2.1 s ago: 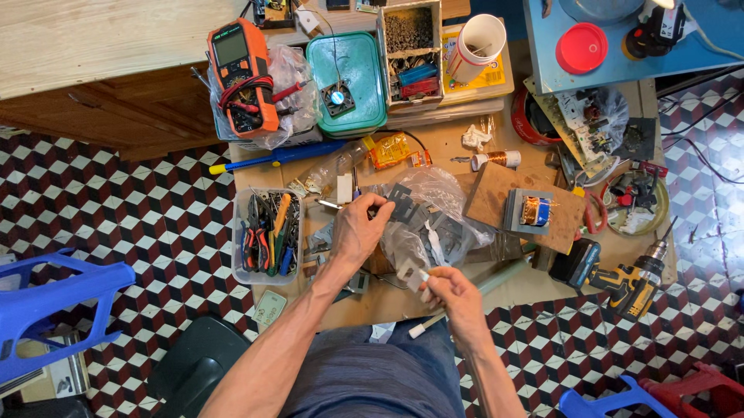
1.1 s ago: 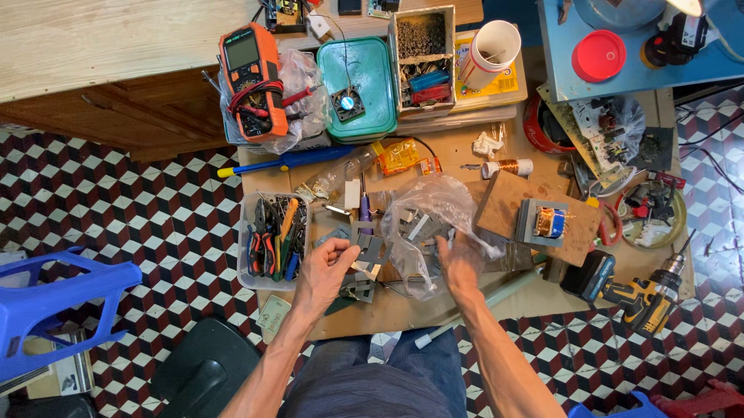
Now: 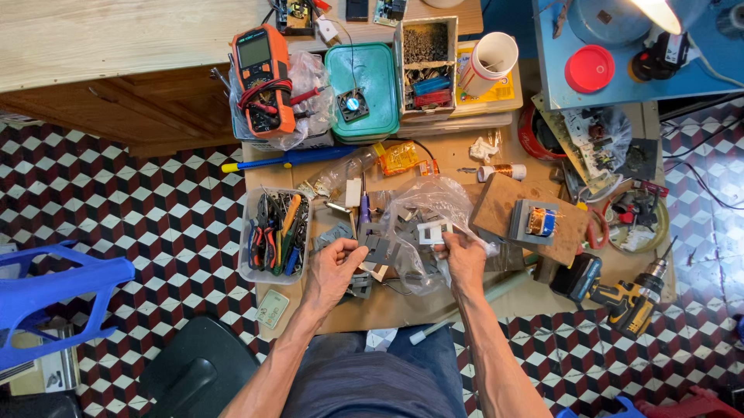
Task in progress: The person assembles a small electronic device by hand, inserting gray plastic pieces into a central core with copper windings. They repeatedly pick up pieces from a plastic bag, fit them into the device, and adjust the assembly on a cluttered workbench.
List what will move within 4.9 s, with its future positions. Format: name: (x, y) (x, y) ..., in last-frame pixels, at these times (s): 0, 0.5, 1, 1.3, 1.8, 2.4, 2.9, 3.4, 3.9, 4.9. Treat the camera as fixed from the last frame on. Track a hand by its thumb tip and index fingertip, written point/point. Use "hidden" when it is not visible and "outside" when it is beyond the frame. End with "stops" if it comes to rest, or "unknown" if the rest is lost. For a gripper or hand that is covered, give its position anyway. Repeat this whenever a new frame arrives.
gray E-shaped core plate: (381, 250) (412, 245) (476, 265) (460, 237) (497, 208) (554, 233) (502, 224) (426, 249) (438, 251) (489, 223)
gray E-shaped core plate: (431, 233) (481, 281) (580, 269) (562, 268) (595, 283) (580, 252) (548, 220) (450, 237) (465, 244) (565, 242)
clear plastic bag of gray plates: (428, 230) (437, 234) (410, 229) stops
left hand: (363, 251)/(362, 250) (398, 251)/(396, 249) (468, 266)/(463, 264) (450, 244)/(448, 242) (483, 209)/(479, 199) (545, 238)/(536, 231) (489, 235)/(484, 230) (417, 268)/(417, 266) (342, 254)/(330, 238) (472, 221)/(472, 216)
right hand: (446, 232)/(445, 227) (503, 276)/(496, 267) (599, 266)/(591, 250) (590, 256)/(577, 245) (614, 277)/(604, 259) (578, 246)/(562, 238) (558, 229)/(542, 225) (454, 246)/(444, 250) (459, 239)/(449, 244) (577, 238)/(562, 242)

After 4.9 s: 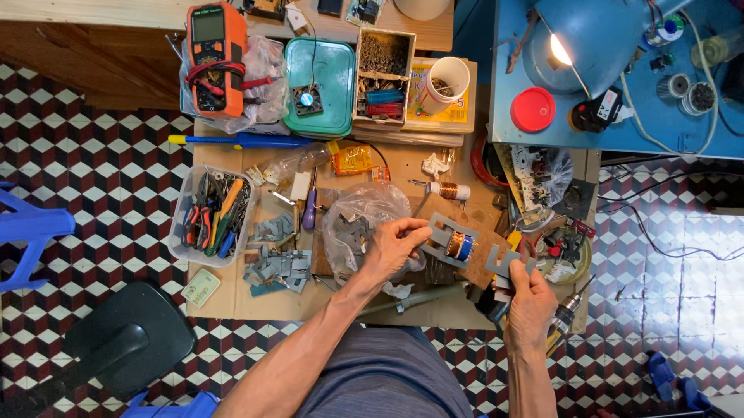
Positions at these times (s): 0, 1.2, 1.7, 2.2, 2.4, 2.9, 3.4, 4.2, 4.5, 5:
gray E-shaped core plate: (442, 236) (442, 235) (444, 236) (444, 238) (444, 238) (449, 239) (456, 243) hidden hidden hidden
gray E-shaped core plate: (507, 265) (496, 264) (490, 264) (489, 261) (487, 260) (489, 260) (493, 265) (502, 260) (500, 259) (477, 249)
left hand: (426, 231)/(428, 226) (428, 237)/(433, 226) (432, 239)/(434, 226) (432, 245)/(435, 231) (432, 243)/(435, 231) (437, 244)/(437, 231) (440, 271)/(441, 227) (445, 243)/(440, 214) (442, 239)/(438, 211) (439, 242)/(438, 213)
right hand: (518, 263)/(505, 265) (503, 264)/(494, 264) (500, 263)/(493, 263) (499, 259)/(492, 262) (498, 259)/(491, 264) (499, 259)/(492, 262) (505, 261)/(498, 260) (528, 261)/(531, 245) (504, 264)/(515, 239) (487, 255)/(490, 237)

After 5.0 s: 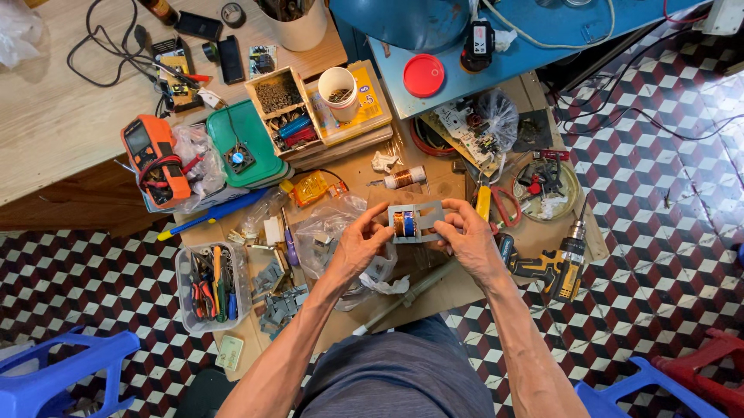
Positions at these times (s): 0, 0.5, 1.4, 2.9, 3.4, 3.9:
gray E-shaped core plate: hidden hidden hidden hidden (389, 224) (369, 233)
gray E-shaped core plate: (430, 222) (427, 220) (450, 224) (436, 212) (437, 215) (446, 211)
left hand: (391, 232)/(387, 205) (381, 235)/(381, 216) (394, 244)/(389, 228) (399, 247)/(383, 199) (399, 248)/(394, 196) (369, 255)/(364, 201)
right hand: (438, 224)/(440, 206) (434, 224)/(437, 205) (454, 229)/(463, 213) (442, 234)/(441, 223) (428, 249)/(427, 234) (429, 251)/(429, 238)

